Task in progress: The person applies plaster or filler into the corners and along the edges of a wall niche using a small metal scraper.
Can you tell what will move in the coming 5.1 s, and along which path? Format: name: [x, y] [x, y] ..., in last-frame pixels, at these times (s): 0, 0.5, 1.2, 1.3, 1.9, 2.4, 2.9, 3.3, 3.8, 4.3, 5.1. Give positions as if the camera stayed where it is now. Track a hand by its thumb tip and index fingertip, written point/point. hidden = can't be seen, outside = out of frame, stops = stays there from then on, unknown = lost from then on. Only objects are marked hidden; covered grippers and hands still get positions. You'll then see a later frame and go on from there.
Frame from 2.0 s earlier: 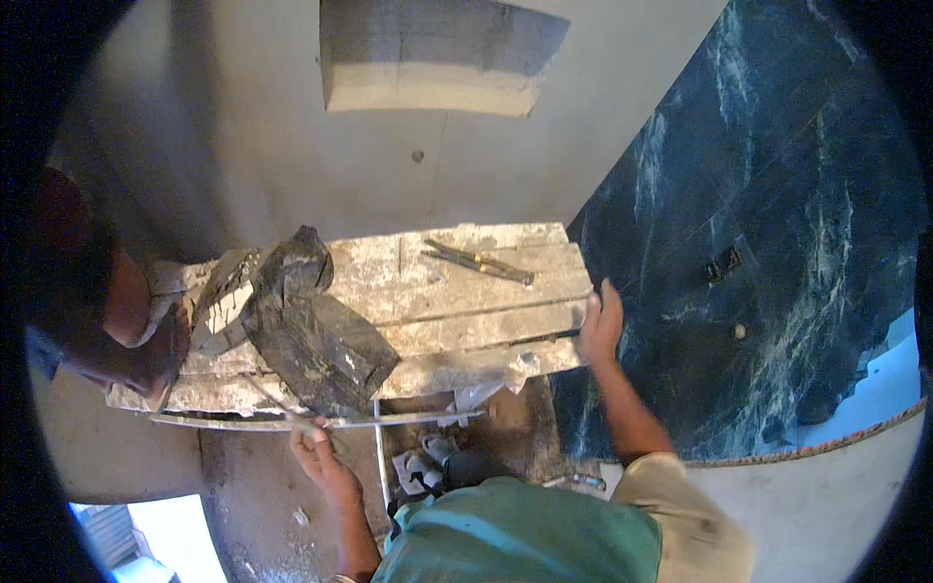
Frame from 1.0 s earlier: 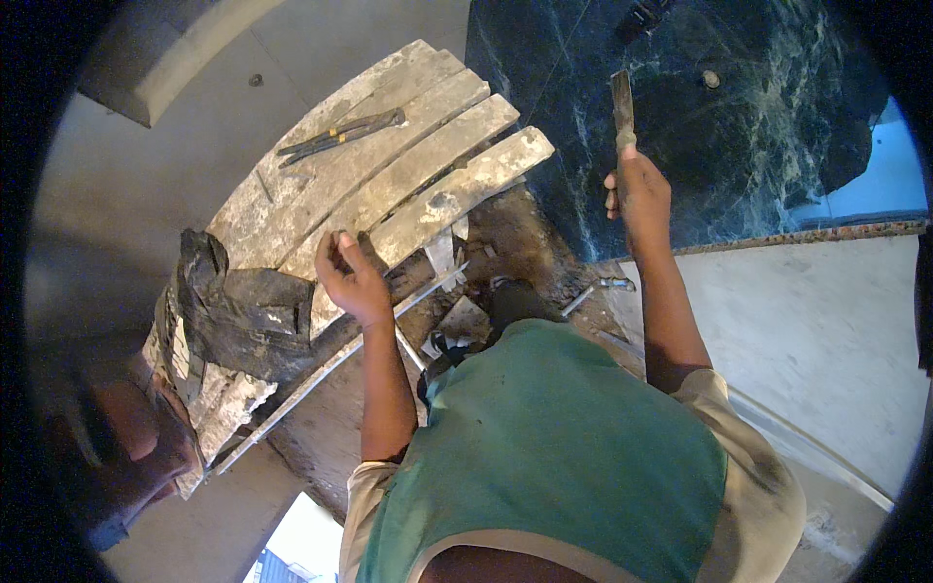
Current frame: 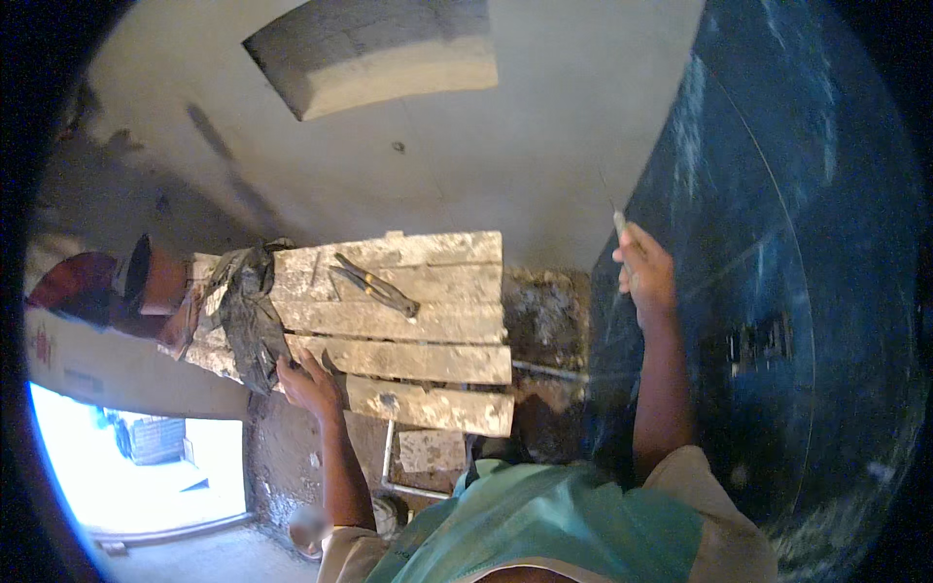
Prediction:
small metal scraper with green handle: [618, 219] [520, 135] [462, 86] [456, 86] [416, 81] [410, 84] [394, 82] [375, 87] [347, 87] [331, 99] [314, 112]
left hand: [303, 352]/[279, 359] [307, 363]/[283, 369] [305, 368]/[283, 379] [304, 372]/[283, 385] [298, 389]/[299, 429] [297, 400]/[302, 434] stops
right hand: [624, 236]/[622, 228] [528, 149]/[537, 139] [466, 94]/[476, 84] [459, 93]/[469, 83] [423, 88]/[427, 81] [417, 88]/[417, 82] [403, 87]/[401, 80] [383, 91]/[383, 86] [353, 87]/[354, 85] [337, 101]/[339, 97] [326, 112]/[326, 106]

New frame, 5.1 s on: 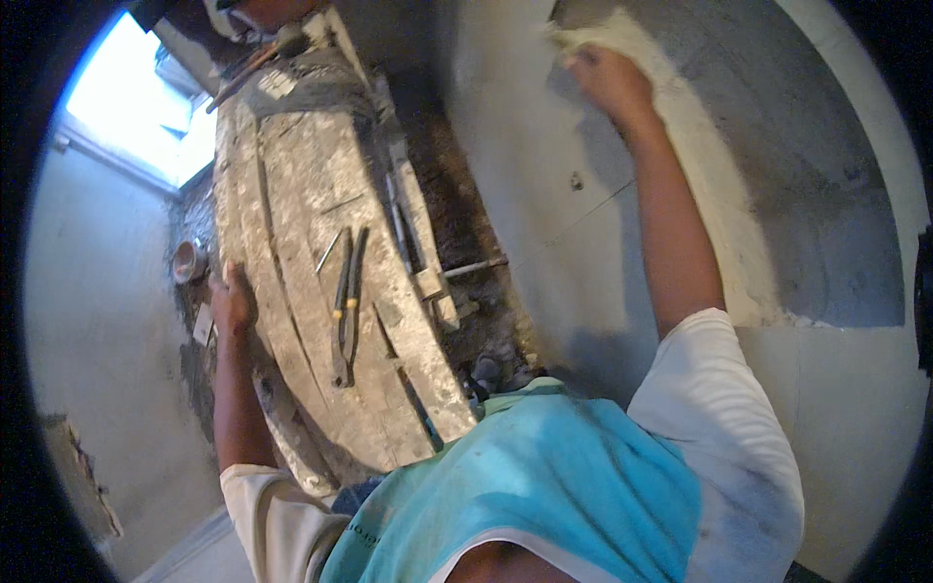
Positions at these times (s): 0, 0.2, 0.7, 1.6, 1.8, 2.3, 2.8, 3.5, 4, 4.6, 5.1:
small metal scraper with green handle: [563, 44] [562, 83] [672, 162] [600, 56] [599, 55] [546, 45] [680, 186] [614, 88] [607, 82] [587, 59] [562, 47]
right hand: [570, 63]/[582, 56] [577, 97]/[587, 91] [678, 180]/[685, 172] [603, 65]/[612, 62] [602, 64]/[611, 62] [567, 57]/[576, 44] [689, 204]/[695, 197] [623, 98]/[630, 96] [615, 94]/[621, 94] [590, 69]/[599, 68] [571, 67]/[585, 63]

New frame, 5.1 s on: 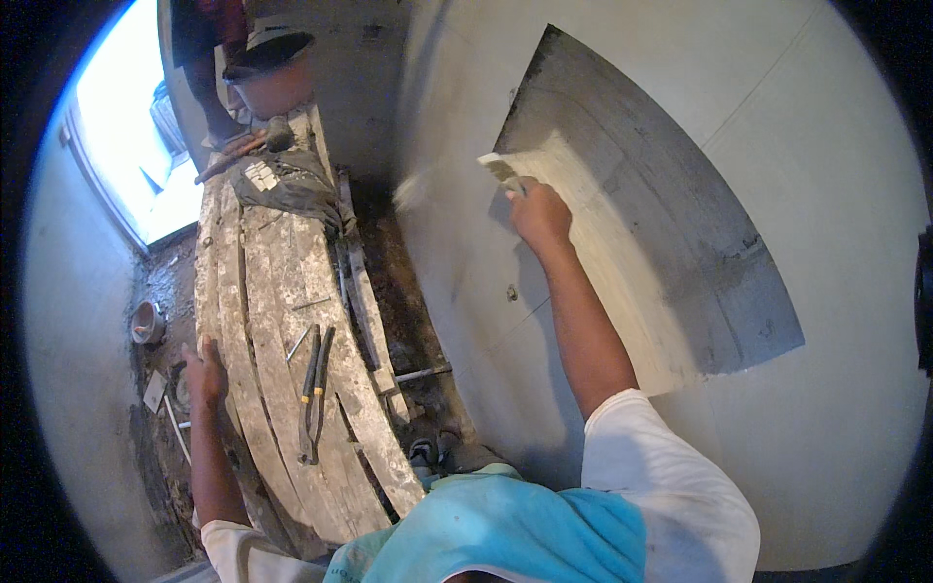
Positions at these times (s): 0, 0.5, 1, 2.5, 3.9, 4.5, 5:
small metal scraper with green handle: [506, 176] [578, 232] [556, 195] [559, 203] [556, 197] [534, 163] [580, 244]
right hand: [512, 195]/[524, 190] [580, 243]/[586, 241] [561, 205]/[566, 204] [566, 206]/[574, 204] [557, 206]/[564, 203] [540, 174]/[547, 168] [584, 253]/[588, 254]

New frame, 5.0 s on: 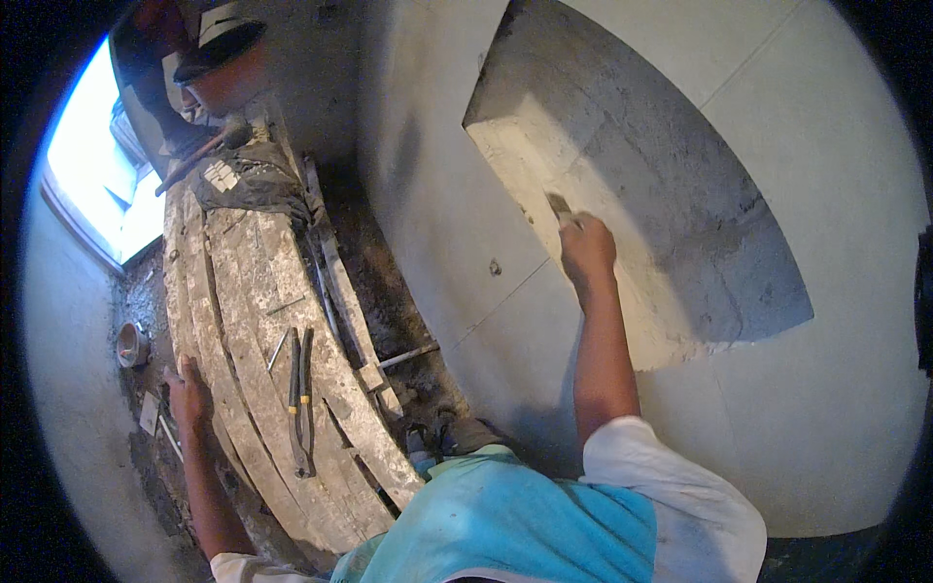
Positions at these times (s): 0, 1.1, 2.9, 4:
small metal scraper with green handle: [563, 211] [540, 185] [475, 308] [561, 250]
left hand: [185, 357]/[167, 368] [182, 362]/[164, 373] [475, 315]/[459, 323] [537, 269]/[541, 257]
right hand: [568, 221]/[572, 221] [545, 193]/[552, 189] [509, 322]/[503, 314] [854, 491]/[859, 454]

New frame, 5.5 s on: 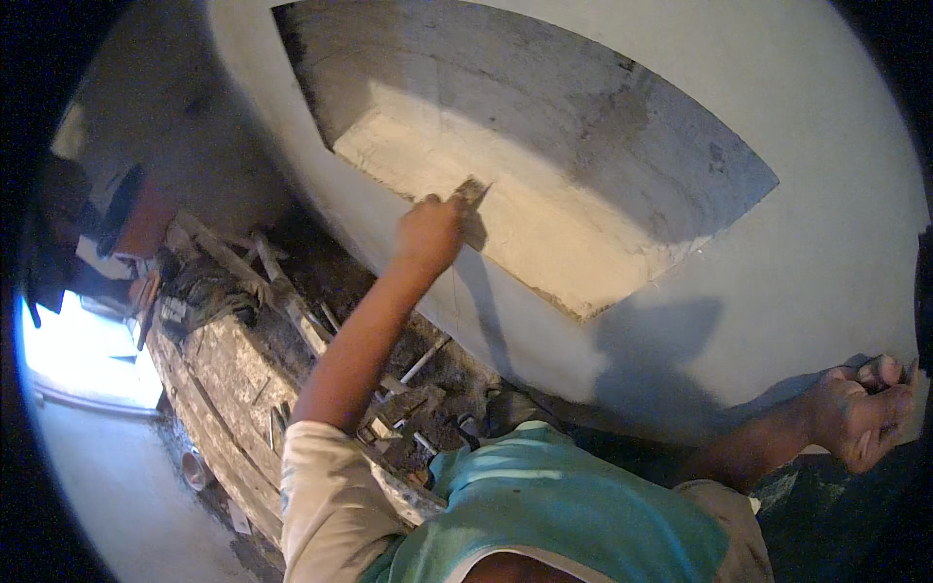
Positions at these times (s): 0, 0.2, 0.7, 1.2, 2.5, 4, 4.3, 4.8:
small metal scraper with green handle: [465, 197] [462, 190] [478, 203] [507, 227] [573, 255] [578, 194] [601, 199] [612, 189]
left hand: [450, 219]/[452, 212] [444, 215]/[445, 204] [459, 226]/[460, 216] [481, 248]/[483, 241] [564, 290]/[565, 284] [574, 161]/[537, 138] [625, 179]/[609, 175] [628, 174]/[634, 189]

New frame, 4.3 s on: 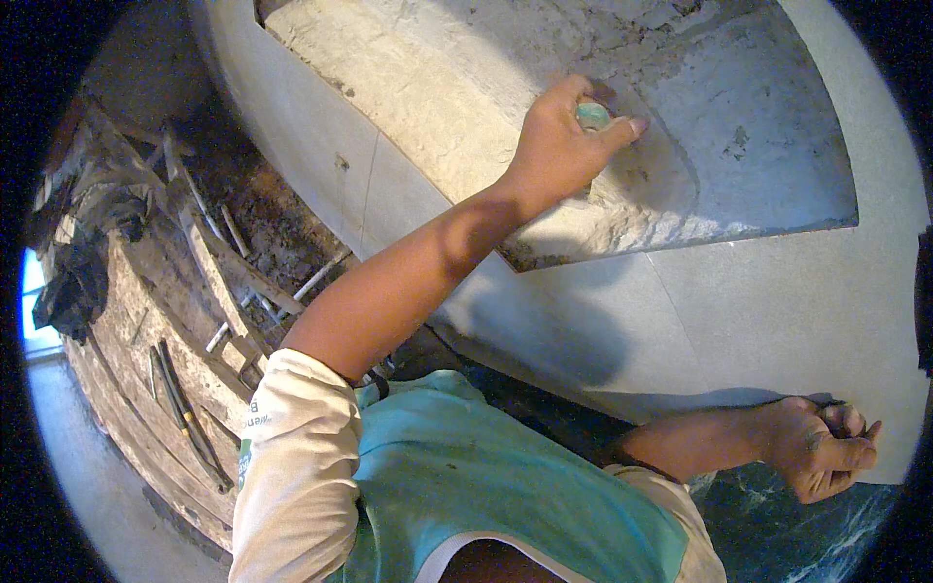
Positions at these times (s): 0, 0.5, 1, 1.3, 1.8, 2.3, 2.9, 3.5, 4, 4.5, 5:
small metal scraper with green handle: [590, 134] [609, 128] [613, 102] [604, 125] [614, 100] [591, 173] hidden hidden hidden hidden hidden
left hand: [630, 123]/[609, 112] [638, 119]/[635, 137] [652, 91]/[644, 121] [637, 116]/[631, 142] [654, 96]/[642, 131] [647, 126]/[640, 154] [676, 128]/[661, 169] [674, 78]/[668, 131] [664, 104]/[645, 133] [648, 140]/[631, 163] [627, 49]/[615, 64]
right hand: [878, 449]/[870, 421] [876, 455]/[877, 421] [875, 452]/[871, 424] [874, 449]/[868, 422] [874, 452]/[867, 422] [880, 443]/[875, 414] [880, 447]/[875, 421] [881, 447]/[874, 418] [880, 434]/[874, 406] [887, 424]/[877, 396] [883, 436]/[875, 414]

